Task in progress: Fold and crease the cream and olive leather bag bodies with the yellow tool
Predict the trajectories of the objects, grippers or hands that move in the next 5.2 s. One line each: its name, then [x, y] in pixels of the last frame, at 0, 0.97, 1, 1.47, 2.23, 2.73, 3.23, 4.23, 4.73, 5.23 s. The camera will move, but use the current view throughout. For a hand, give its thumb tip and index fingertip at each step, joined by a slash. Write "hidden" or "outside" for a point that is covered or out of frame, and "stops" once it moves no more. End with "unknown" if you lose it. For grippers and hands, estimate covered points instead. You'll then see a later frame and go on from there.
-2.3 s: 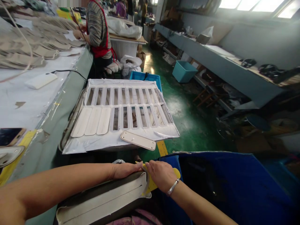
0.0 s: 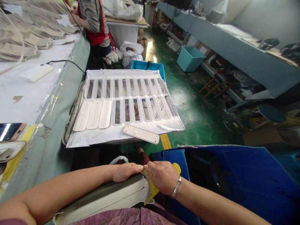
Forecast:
olive and cream leather bag body: [104, 201] [105, 199] [106, 200] [108, 206] [111, 207] [110, 205] [110, 206] [109, 208] [105, 210] [103, 206]
yellow forked creasing tool: [158, 179] [159, 183] [158, 183] [164, 192] [175, 190] [162, 169] [164, 167] [174, 206] [169, 204] [166, 203]
left hand: [144, 168]/[138, 177] [143, 168]/[148, 175] [144, 169]/[149, 175] [146, 181]/[152, 171] [146, 174]/[154, 170] [142, 175]/[146, 178] unknown
right hand: [146, 166]/[150, 172] [148, 167]/[151, 173] [148, 168]/[151, 174] [152, 174]/[155, 181] [159, 171]/[165, 181] [158, 149]/[151, 166] [161, 146]/[153, 158] [165, 203]/[165, 196] [158, 202]/[156, 198] [155, 201]/[154, 196]

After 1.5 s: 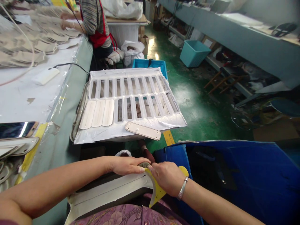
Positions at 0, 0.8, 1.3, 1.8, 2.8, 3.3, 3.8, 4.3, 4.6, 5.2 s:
olive and cream leather bag body: [111, 193] [113, 193] [112, 192] [112, 192] [111, 194] [108, 196] [106, 192] [105, 191] [106, 191] [103, 193]
yellow forked creasing tool: [163, 182] [173, 180] [157, 157] [160, 156] [172, 194] [167, 193] [164, 192] [161, 194] [158, 195] [159, 207]
left hand: [145, 171]/[152, 163] [145, 165]/[153, 163] [141, 167]/[146, 170] unknown
right hand: [151, 166]/[155, 172] [157, 162]/[164, 172] [152, 139]/[147, 155] [156, 137]/[149, 149] [163, 192]/[164, 185] [157, 191]/[155, 187] [153, 189]/[153, 186] [151, 189]/[150, 185] [151, 188]/[149, 182] [149, 193]/[151, 192]

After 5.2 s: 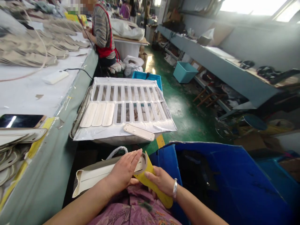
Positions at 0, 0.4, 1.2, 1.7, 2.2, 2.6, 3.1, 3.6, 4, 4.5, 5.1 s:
yellow forked creasing tool: [153, 182] [158, 149] [152, 141] [153, 139] [151, 144] [148, 152] [112, 165] [90, 156] [81, 158] [78, 157] [85, 157]
left hand: [138, 180]/[143, 151] [137, 179]/[140, 156] [139, 176]/[141, 155] [139, 180]/[139, 155] [139, 181]/[140, 157] [140, 179]/[139, 155] [60, 181]/[77, 167] [73, 175]/[86, 163] [47, 180]/[83, 164] [71, 181]/[85, 181] [68, 177]/[84, 168]
right hand: [146, 171]/[147, 174] [154, 144]/[151, 145] [144, 139]/[142, 140] [149, 134]/[147, 136] [144, 142]/[143, 144] [143, 153]/[142, 153] [105, 168]/[113, 162] [75, 154]/[86, 157] [61, 168]/[77, 161] [56, 177]/[73, 166] [62, 172]/[79, 165]

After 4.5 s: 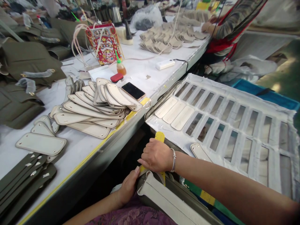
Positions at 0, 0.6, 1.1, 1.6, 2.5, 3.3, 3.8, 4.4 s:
olive and cream leather bag body: [172, 201] [174, 204] [177, 207] [176, 218] outside outside [189, 218] [189, 220]
yellow forked creasing tool: [156, 157] [159, 161] [167, 172] [181, 183] outside [130, 220] [138, 210] [138, 216]
left hand: [137, 168]/[143, 176] [142, 168]/[151, 167] [146, 166]/[155, 164] [148, 171]/[157, 167] [141, 174]/[152, 167] [136, 166]/[154, 172] [152, 163]/[160, 170] [167, 178]/[159, 177]
right hand: [138, 162]/[148, 160] [141, 161]/[150, 162] [149, 160]/[156, 167] [163, 167]/[170, 178] outside [134, 214]/[123, 215] [147, 209]/[133, 216] [147, 214]/[133, 218]

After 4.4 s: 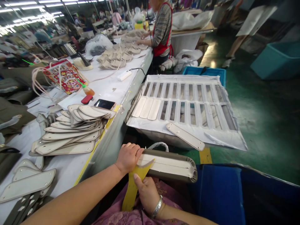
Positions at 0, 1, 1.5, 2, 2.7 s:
olive and cream leather bag body: [166, 166] [158, 167] hidden hidden [157, 168]
yellow forked creasing tool: [134, 184] [231, 164] [189, 125] [203, 136] [203, 136]
olive and cream studded base panel: [185, 136] [185, 136] [185, 136] [188, 135] [172, 140]
left hand: [143, 149]/[141, 152] [133, 152]/[139, 148] unknown
right hand: [134, 173]/[130, 185] [231, 158]/[225, 157] [188, 128]/[191, 123] [200, 148]/[197, 138] [203, 155]/[192, 147]

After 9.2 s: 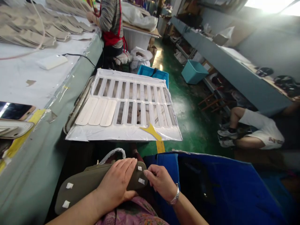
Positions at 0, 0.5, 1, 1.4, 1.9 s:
olive and cream leather bag body: [101, 167] [105, 166] [110, 173] [109, 169] [107, 168]
olive and cream studded base panel: [101, 186] [104, 185] [107, 186] [107, 185] [109, 182]
left hand: [135, 189]/[138, 161] [132, 185]/[139, 163] [137, 184]/[140, 164] [138, 192]/[144, 182] [132, 204]/[139, 186]
right hand: [144, 171]/[148, 179] [146, 171]/[149, 180] [145, 171]/[149, 179] [144, 172]/[151, 178] [144, 170]/[143, 159]

